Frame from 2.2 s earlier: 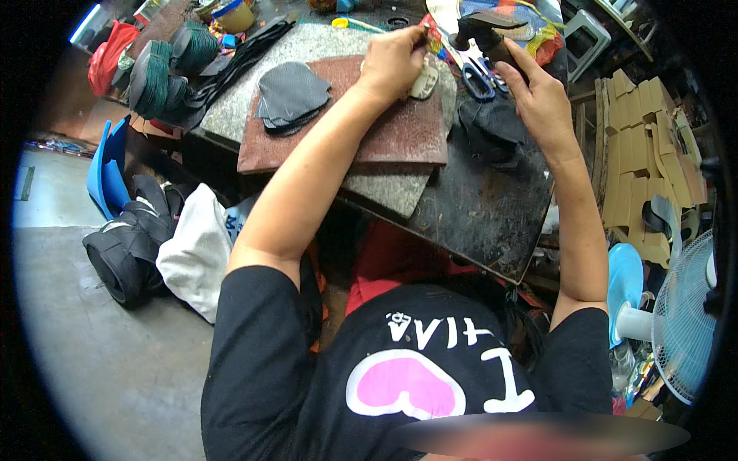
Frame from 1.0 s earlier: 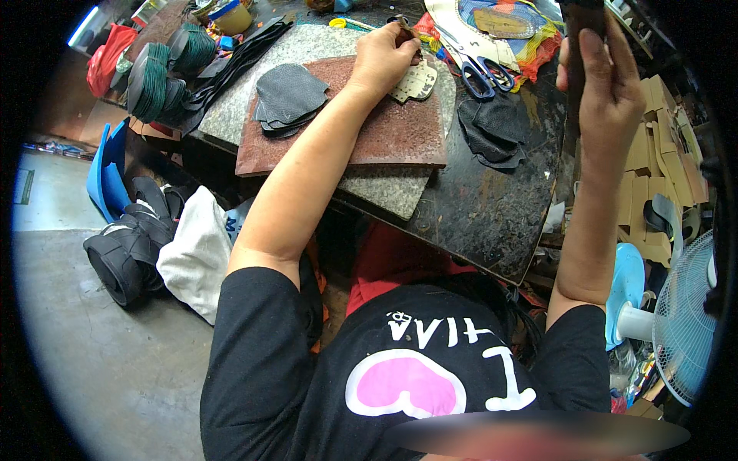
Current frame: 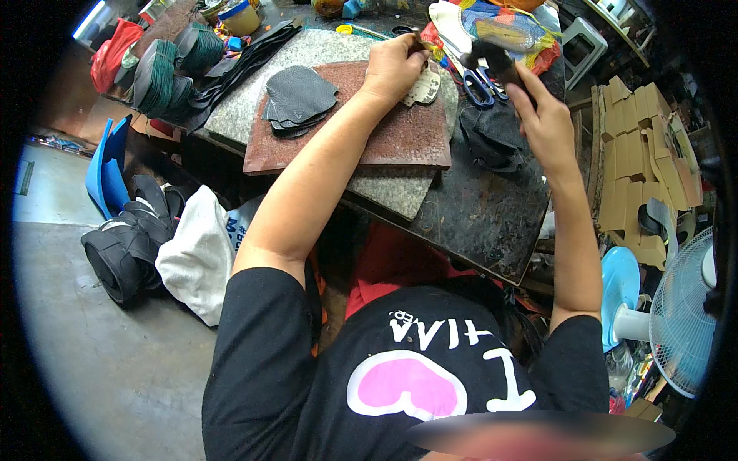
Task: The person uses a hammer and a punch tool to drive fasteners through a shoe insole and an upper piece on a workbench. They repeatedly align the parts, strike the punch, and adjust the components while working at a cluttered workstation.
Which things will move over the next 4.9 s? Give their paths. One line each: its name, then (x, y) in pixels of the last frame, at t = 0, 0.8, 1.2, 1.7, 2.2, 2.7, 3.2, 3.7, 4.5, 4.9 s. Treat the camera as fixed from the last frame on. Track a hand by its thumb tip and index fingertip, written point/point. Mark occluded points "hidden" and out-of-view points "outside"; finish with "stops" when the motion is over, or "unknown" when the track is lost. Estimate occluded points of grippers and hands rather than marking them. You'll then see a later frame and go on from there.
claw hammer with wooden handle: (507, 75) (489, 140) (489, 140) (489, 140) (498, 144) (521, 115) (468, 65) (458, 76) stops
small metal punch: (416, 43) (414, 35) (378, 16) (378, 31) (398, 38) (414, 44) (388, 26) (360, 16) (365, 40) (373, 40)
cream perforated shoe pattern piece: (420, 85) (421, 89) (441, 65) (429, 49) (413, 78) (411, 76) (404, 81) stops
left hand: (426, 51)/(421, 46) (427, 40)/(430, 39) (387, 25)/(393, 32) (420, 61)/(402, 42) (394, 65)/(402, 39) (397, 61)/(418, 39) (373, 54)/(371, 38) (372, 36)/(349, 29) (379, 44)/(377, 45) (385, 51)/(382, 47)
right hand: (506, 92)/(511, 68) (439, 80)/(445, 87) (466, 69)/(462, 76) (458, 80)/(457, 81) (503, 161)/(511, 137) (521, 131)/(520, 108) (466, 70)/(465, 67) (458, 87)/(464, 71) (461, 96)/(469, 79) (462, 93)/(467, 75)

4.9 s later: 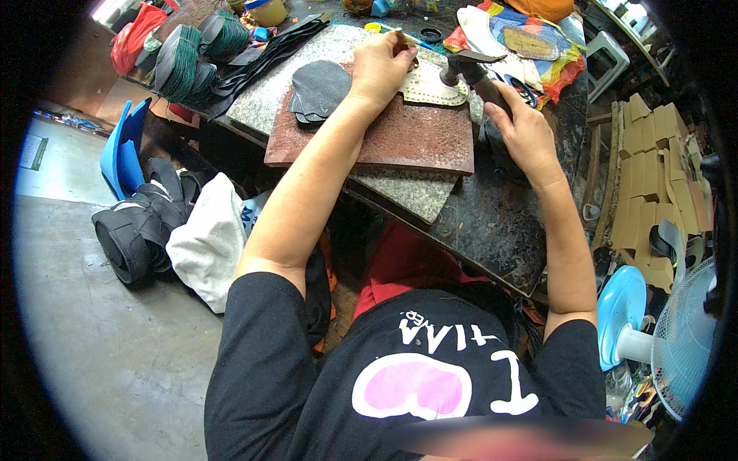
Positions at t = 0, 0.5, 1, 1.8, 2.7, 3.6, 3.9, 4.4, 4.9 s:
claw hammer with wooden handle: (485, 88) (497, 54) (483, 83) (500, 60) (503, 65) (489, 83) (575, 31) (488, 83) (507, 64)
small metal punch: (401, 40) (423, 43) (394, 43) (425, 45) (411, 43) (408, 42) (431, 44) (407, 41) (421, 45)
left hand: (413, 52)/(410, 47) (427, 53)/(419, 44) (404, 41)/(407, 44) (427, 54)/(424, 47) (422, 52)/(418, 48) (418, 47)/(418, 48) (435, 53)/(428, 46) (417, 44)/(418, 48) (428, 54)/(424, 48)
right hand: (487, 100)/(493, 83) (488, 63)/(492, 37) (485, 100)/(489, 70) (496, 77)/(500, 45) (507, 80)/(510, 49) (491, 101)/(495, 74) (557, 53)/(562, 18) (492, 99)/(495, 68) (508, 76)/(509, 51)

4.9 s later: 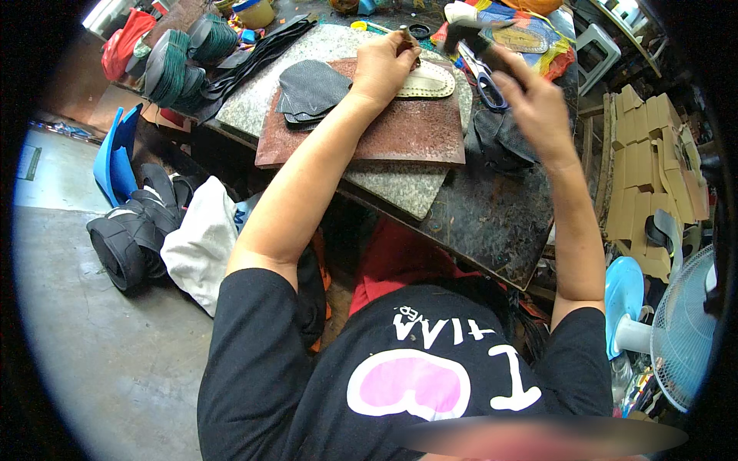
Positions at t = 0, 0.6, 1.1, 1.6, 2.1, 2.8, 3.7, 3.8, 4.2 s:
claw hammer with wooden handle: (494, 58) (479, 82) (478, 81) (557, 33) (479, 83) (578, 31) (536, 43) (599, 38) (487, 91)
small metal punch: (408, 41) (403, 39) (399, 39) (435, 42) (391, 35) (429, 41) (424, 42) (441, 45) (423, 39)
left hand: (415, 51)/(411, 45) (413, 45)/(411, 47) (410, 44)/(410, 47) (432, 54)/(429, 44) (406, 37)/(411, 43) (427, 53)/(426, 46) (432, 54)/(427, 45) (438, 57)/(435, 45) (429, 49)/(423, 43)
right hand: (495, 69)/(496, 44) (486, 96)/(488, 66) (482, 98)/(487, 70) (521, 45)/(534, 3) (480, 98)/(483, 66) (554, 45)/(563, 5) (535, 62)/(541, 26) (590, 53)/(608, 25) (492, 102)/(497, 70)

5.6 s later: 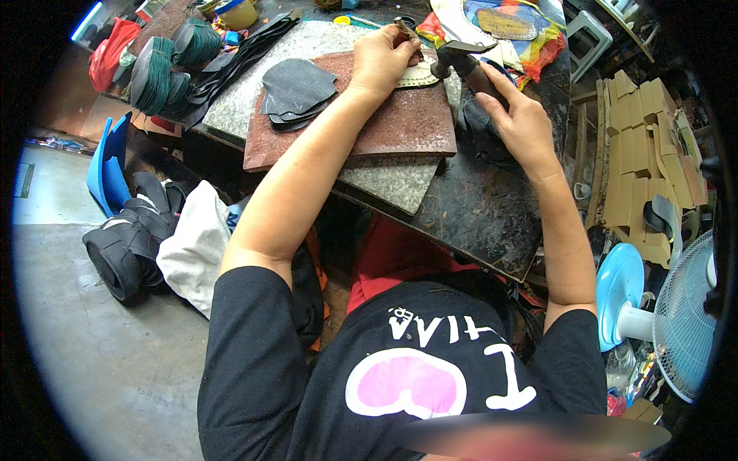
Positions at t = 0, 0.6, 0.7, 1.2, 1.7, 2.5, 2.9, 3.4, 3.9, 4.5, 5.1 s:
claw hammer with wooden handle: (477, 80) (480, 86) (479, 85) (543, 43) (482, 87) (481, 95) (469, 63) (468, 50) (463, 73) (479, 43) (466, 72)
small metal punch: (404, 30) (421, 34) (404, 31) (426, 32) (420, 31) (386, 33) (373, 41) (370, 31) (378, 29) (416, 29) (387, 28)
cream perforated shoe pattern piece: (416, 74) (416, 74) (416, 74) (416, 74) (416, 74) (404, 70) (398, 66) (408, 76) stops
left hand: (418, 42)/(416, 40) (426, 43)/(420, 35) (416, 39)/(416, 38) (430, 49)/(426, 35) (427, 42)/(420, 36) (396, 35)/(385, 35) (381, 47)/(371, 44) (383, 36)/(381, 39) (391, 32)/(393, 32) (415, 39)/(412, 32) (399, 35)/(397, 33)
right hand: (479, 95)/(483, 64) (483, 102)/(487, 71) (482, 101)/(486, 69) (543, 67)/(550, 29) (484, 102)/(487, 74) (483, 79)/(470, 84) (467, 43)/(458, 53) (461, 38)/(455, 37) (465, 87)/(471, 67) (480, 41)/(484, 18) (469, 84)/(471, 59)

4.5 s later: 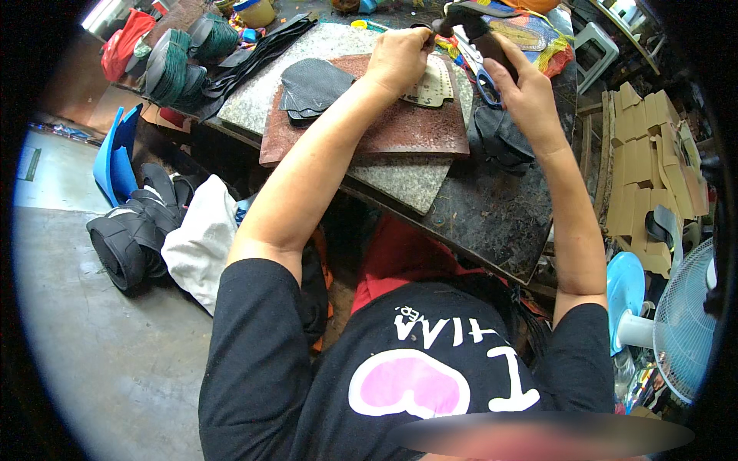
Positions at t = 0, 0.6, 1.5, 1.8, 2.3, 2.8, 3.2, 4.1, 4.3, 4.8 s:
claw hammer with wooden handle: (492, 52) (478, 79) (478, 82) (543, 33) (482, 84) (579, 26) (485, 91) (565, 26) (497, 55) (483, 97)
small metal punch: (431, 36) (403, 34) (402, 33) (425, 34) (396, 29) (434, 34) (407, 30) (423, 31) (435, 35) (404, 29)
left hand: (430, 46)/(427, 39) (414, 41)/(412, 39) (413, 36)/(414, 38) (432, 46)/(425, 37) (411, 32)/(412, 33) (435, 45)/(432, 36) (415, 35)/(411, 35) (429, 42)/(424, 32) (433, 44)/(429, 37) (415, 33)/(415, 32)
right hand: (494, 50)/(498, 29) (480, 91)/(483, 67) (478, 99)/(483, 72) (532, 50)/(533, 16) (482, 99)/(486, 73) (562, 46)/(574, 9) (490, 107)/(494, 76) (554, 51)/(562, 14) (493, 60)/(499, 32) (483, 112)/(489, 82)

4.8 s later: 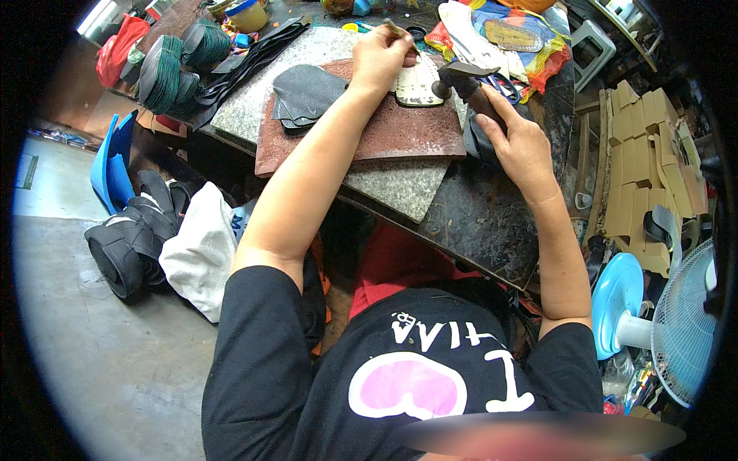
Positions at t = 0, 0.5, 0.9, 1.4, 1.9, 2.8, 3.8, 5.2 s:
claw hammer with wooden handle: (479, 101) (526, 50) (494, 84) (488, 117) (487, 88) (486, 90) (480, 99) (568, 45)
small metal punch: (398, 32) (416, 33) (411, 32) (398, 26) (388, 29) (394, 40) (398, 39) (425, 42)
left hand: (409, 36)/(409, 35) (424, 45)/(420, 38) (421, 40)/(415, 40) (411, 35)/(402, 33) (399, 38)/(389, 34) (410, 48)/(407, 47) (410, 46)/(411, 46) (426, 56)/(423, 47)
right hand: (479, 116)/(484, 85) (525, 71)/(530, 33) (492, 96)/(500, 66) (487, 113)/(475, 109) (486, 82)/(474, 70) (487, 108)/(491, 78) (482, 116)/(488, 89) (542, 68)/(545, 34)

